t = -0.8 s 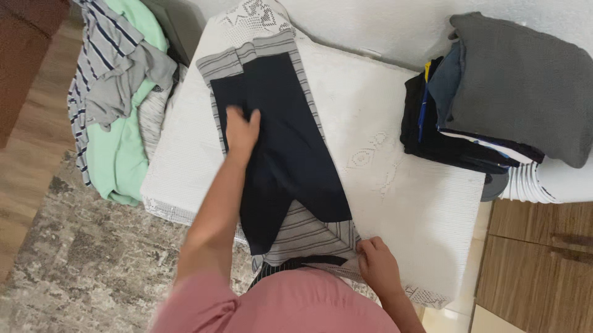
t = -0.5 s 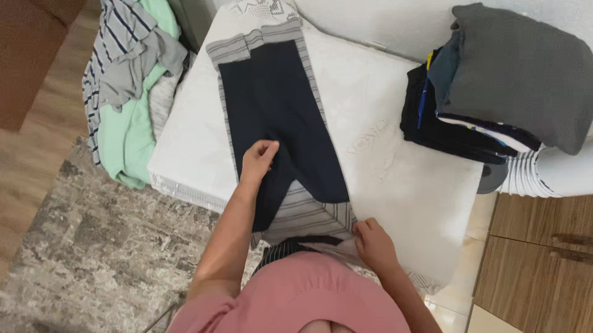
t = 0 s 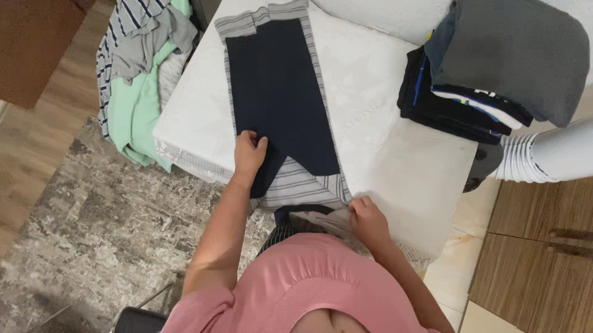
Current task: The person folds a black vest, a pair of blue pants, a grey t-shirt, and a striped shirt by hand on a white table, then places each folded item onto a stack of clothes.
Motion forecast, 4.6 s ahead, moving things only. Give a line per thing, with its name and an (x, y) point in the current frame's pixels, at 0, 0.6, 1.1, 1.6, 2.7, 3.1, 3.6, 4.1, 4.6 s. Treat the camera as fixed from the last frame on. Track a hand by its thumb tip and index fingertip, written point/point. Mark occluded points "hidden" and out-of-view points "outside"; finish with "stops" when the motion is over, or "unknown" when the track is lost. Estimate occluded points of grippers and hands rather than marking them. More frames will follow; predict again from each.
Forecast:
grey striped shirt with navy sleeves and collar: (281, 111) (281, 121) (280, 123) (282, 159) (276, 85) (277, 90) (286, 95) (444, 74) (556, 9)
left hand: (264, 138)/(255, 135) (260, 209)/(252, 202) (228, 193)/(228, 190) (224, 250)/(235, 234) (227, 96)/(219, 99) (248, 124)/(238, 130) (236, 94)/(234, 99) (383, 19)/(391, 10) (491, 27)/(472, 22)
right hand: (351, 211)/(353, 211) (342, 203)/(347, 201) (347, 181)/(347, 173) (373, 224)/(363, 211) (321, 77)/(332, 73) (315, 111)/(331, 116) (340, 83)/(343, 87) outside outside

